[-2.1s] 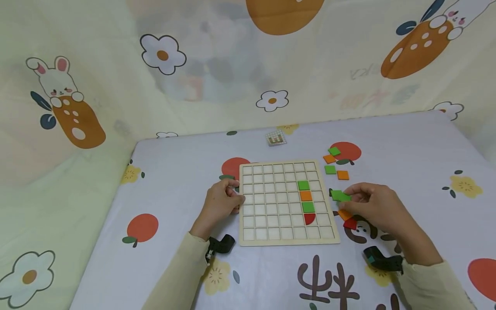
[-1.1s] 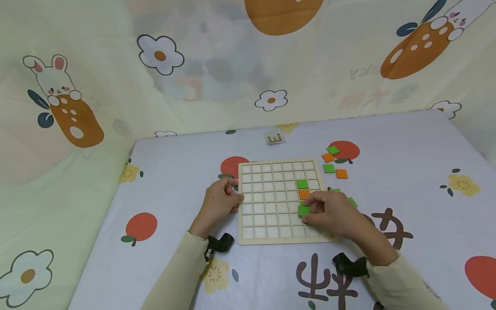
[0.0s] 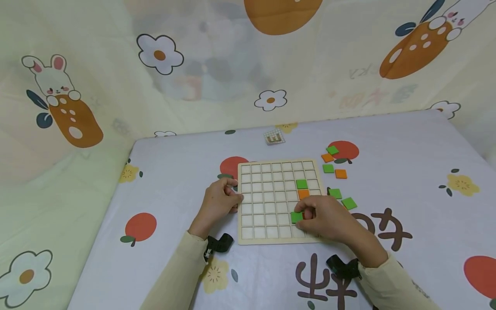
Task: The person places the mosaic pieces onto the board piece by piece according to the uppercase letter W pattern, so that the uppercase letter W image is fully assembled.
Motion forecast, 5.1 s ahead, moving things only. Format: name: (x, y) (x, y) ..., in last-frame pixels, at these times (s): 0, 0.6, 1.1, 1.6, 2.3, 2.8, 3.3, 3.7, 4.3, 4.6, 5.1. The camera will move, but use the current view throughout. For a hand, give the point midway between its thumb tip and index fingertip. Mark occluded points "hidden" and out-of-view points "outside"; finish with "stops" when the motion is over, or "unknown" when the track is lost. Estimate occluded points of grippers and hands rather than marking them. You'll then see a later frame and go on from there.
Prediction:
right hand: (302, 218) (303, 219) (302, 219) (302, 219) (302, 218) (320, 196) (345, 174) stops

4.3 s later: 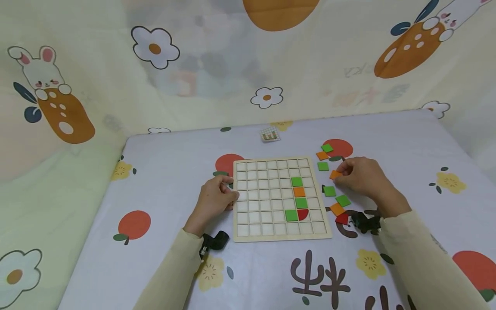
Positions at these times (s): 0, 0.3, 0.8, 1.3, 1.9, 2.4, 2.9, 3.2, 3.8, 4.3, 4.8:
orange square mosaic tile: (336, 175) (335, 176) (336, 176) (337, 179) (328, 178) (309, 183) (291, 188) (283, 190) (278, 192) stops
right hand: (341, 177) (341, 177) (341, 174) (341, 180) (331, 181) (313, 186) (297, 190) (289, 191) (285, 193) stops

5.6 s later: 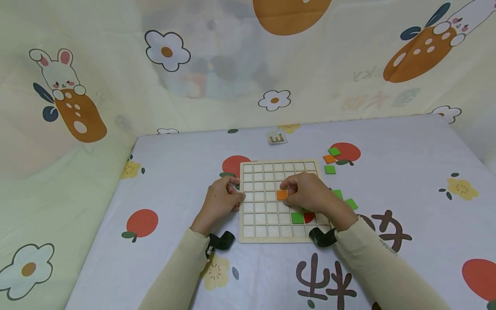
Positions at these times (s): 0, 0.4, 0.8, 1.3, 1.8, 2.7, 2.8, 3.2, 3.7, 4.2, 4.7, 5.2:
green square mosaic tile: (338, 194) (338, 194) (338, 194) (338, 194) (337, 195) (333, 192) (333, 192) (333, 192) (328, 191) (307, 201) (289, 204) (284, 205)
right hand: (290, 195) (297, 185) (330, 183) (340, 193) (339, 197) (336, 192) (336, 193) (338, 194) (332, 193) (313, 202) (295, 205) (292, 207)

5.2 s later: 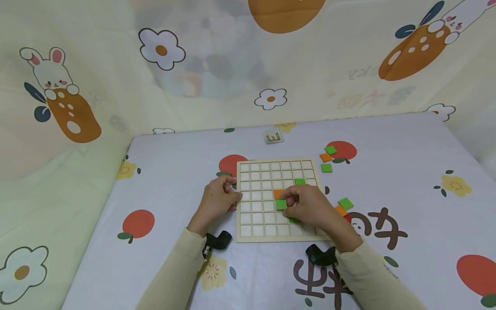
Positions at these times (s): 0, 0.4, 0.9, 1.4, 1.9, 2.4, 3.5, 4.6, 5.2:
right hand: (288, 206) (288, 206) (288, 206) (288, 206) (288, 205) (289, 203) (331, 170) (332, 160) (334, 162)

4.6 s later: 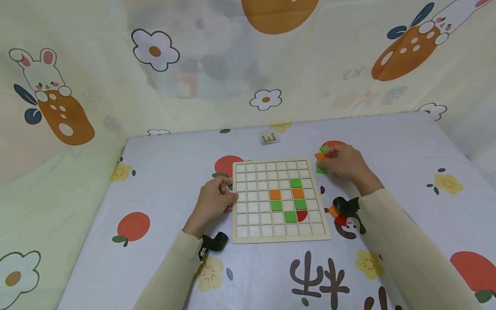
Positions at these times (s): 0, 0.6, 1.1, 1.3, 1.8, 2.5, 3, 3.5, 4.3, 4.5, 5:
orange square mosaic tile: (320, 156) (319, 158) (318, 159) (321, 158) (324, 163) (327, 163) (330, 168) (331, 171) (303, 195) (290, 205) (280, 215)
right hand: (327, 160) (329, 162) (324, 158) (323, 157) (328, 164) (332, 162) (333, 165) (337, 172) (310, 195) (297, 206) (286, 215)

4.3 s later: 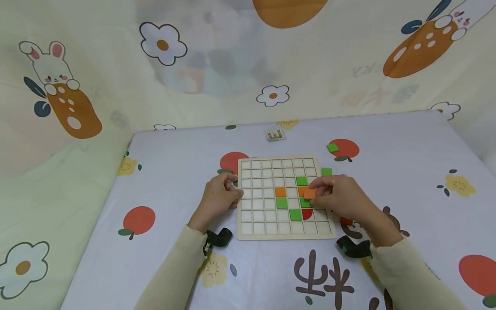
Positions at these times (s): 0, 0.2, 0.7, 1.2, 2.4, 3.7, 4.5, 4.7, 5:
orange square mosaic tile: (309, 194) (296, 204) (285, 213) stops
right hand: (317, 194) (303, 205) (292, 214) (290, 214) (301, 203) (331, 173) stops

